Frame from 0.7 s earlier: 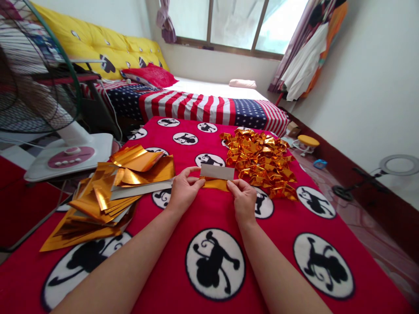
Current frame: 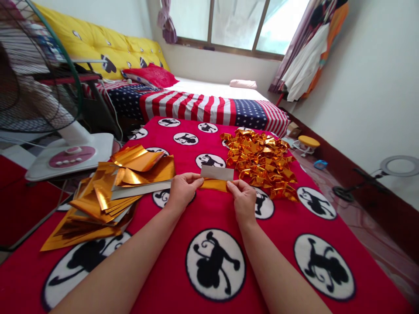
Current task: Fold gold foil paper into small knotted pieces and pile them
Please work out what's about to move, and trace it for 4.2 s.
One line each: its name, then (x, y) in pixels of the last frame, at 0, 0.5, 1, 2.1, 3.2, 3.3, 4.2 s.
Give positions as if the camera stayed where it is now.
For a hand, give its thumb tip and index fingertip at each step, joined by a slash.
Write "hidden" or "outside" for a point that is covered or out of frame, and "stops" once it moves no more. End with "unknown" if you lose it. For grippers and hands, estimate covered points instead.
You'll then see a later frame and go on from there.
gold foil paper with grey backing: (216, 178) (209, 186) stops
left hand: (207, 179)/(204, 178) (197, 185)/(197, 188) (196, 186)/(202, 185) (203, 191)/(203, 190) (200, 189)/(203, 189) (201, 188)/(203, 189) (212, 194)/(210, 179)
right hand: (229, 181)/(228, 189) (221, 188)/(221, 192) (222, 189)/(223, 189) (217, 193)/(221, 190) (204, 215)/(214, 189) stops

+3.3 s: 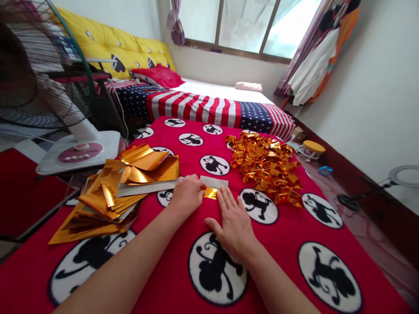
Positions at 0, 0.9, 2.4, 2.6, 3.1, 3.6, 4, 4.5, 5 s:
gold foil paper with grey backing: (213, 188) (215, 188) (215, 185) (216, 186) (218, 187) (222, 188) (222, 187) (222, 187) (218, 189)
left hand: (205, 189)/(206, 190) (216, 196)/(214, 180) (210, 195)/(216, 193) (209, 201)/(216, 197) (210, 199)/(220, 194) (207, 201)/(221, 199) (207, 200)/(222, 198) (214, 197)/(220, 197) (218, 202)/(221, 206)
right hand: (206, 217)/(218, 191) (209, 215)/(217, 191) (234, 200)/(230, 179) (233, 199)/(227, 182) (228, 186)/(225, 185) (230, 197)/(227, 195) (227, 199)/(223, 201) (227, 199)/(225, 199) (226, 204)/(224, 202)

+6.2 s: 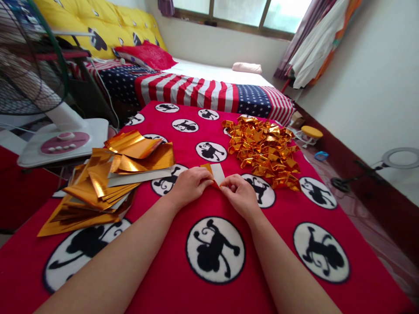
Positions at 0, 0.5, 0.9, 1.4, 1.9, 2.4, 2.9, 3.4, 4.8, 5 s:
gold foil paper with grey backing: (214, 174) (214, 174) (214, 174) (214, 174) (214, 174) (216, 176) (219, 189) (217, 183) (204, 176) (205, 176)
left hand: (212, 181)/(213, 183) (208, 175)/(208, 179) (209, 175)/(209, 180) (210, 177)/(210, 181) (209, 176)/(208, 181) (211, 167)/(208, 171) (216, 171)/(216, 173) (216, 171)/(215, 171) (205, 190)/(207, 193) (206, 187)/(207, 191)
right hand: (222, 187)/(221, 189) (220, 184)/(221, 184) (218, 181)/(221, 182) (219, 183)/(221, 186) (218, 182)/(221, 186) (219, 180)/(218, 180) (219, 178)/(224, 184) (222, 174)/(224, 176) (218, 191)/(215, 191) (218, 190)/(214, 191)

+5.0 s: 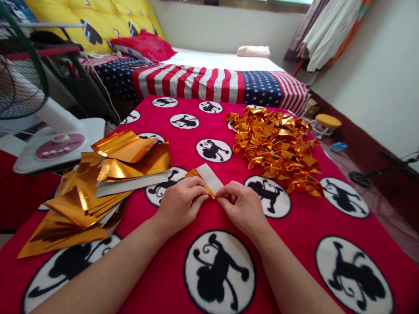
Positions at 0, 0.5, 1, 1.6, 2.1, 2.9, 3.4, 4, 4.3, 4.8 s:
left hand: (207, 195)/(208, 199) (207, 191)/(208, 195) (206, 191)/(207, 197) (206, 190)/(206, 197) (206, 189)/(203, 197) (193, 194)/(205, 194) (196, 210)/(207, 194) (196, 209)/(207, 197) (200, 207)/(207, 197) (200, 208)/(208, 198)
right hand: (222, 197)/(216, 198) (223, 199)/(219, 200) (221, 197)/(219, 201) (217, 196)/(220, 202) (219, 196)/(219, 201) (217, 195)/(209, 192) (218, 196)/(210, 192) (215, 193)/(211, 192) (219, 195)/(213, 193) (223, 181)/(223, 180)

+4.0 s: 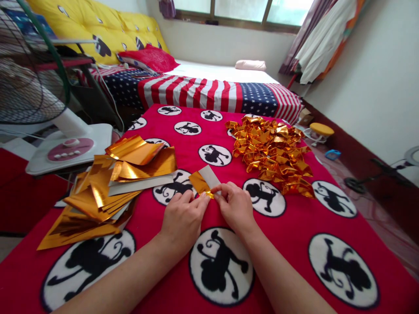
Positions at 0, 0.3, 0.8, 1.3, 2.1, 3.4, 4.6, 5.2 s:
gold foil paper with grey backing: (205, 181) (205, 182) (205, 182) (215, 176) (222, 177) stops
left hand: (199, 207)/(209, 196) (203, 205)/(209, 197) (203, 207)/(210, 198) (213, 185)/(212, 187) (214, 188)/(219, 187) (212, 189)/(219, 187) stops
right hand: (217, 194)/(212, 192) (220, 195)/(214, 193) (223, 183)/(223, 182) (231, 187)/(227, 179) (229, 188)/(221, 189) (223, 187)/(222, 189) (226, 179)/(227, 185) (230, 188)/(230, 185)

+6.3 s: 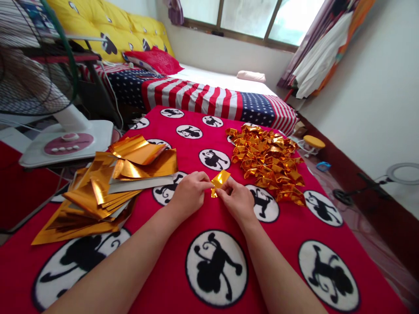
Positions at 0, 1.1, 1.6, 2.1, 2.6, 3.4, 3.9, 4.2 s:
gold foil paper with grey backing: (220, 182) (220, 183) (220, 182) (219, 183) (226, 198) (212, 190) (221, 184) (220, 179)
left hand: (202, 188)/(216, 189) (207, 197)/(216, 197) (206, 183)/(216, 179) (215, 188)/(212, 180) (217, 191)/(216, 179) (209, 175)/(207, 166) (218, 188)/(227, 186) (213, 183)/(222, 183)
right hand: (217, 189)/(222, 193) (219, 189)/(223, 193) (218, 189)/(223, 193) (224, 186)/(227, 187) (229, 183)/(229, 177) (224, 186)/(223, 186) (230, 183)/(228, 183) (227, 186)/(223, 182)

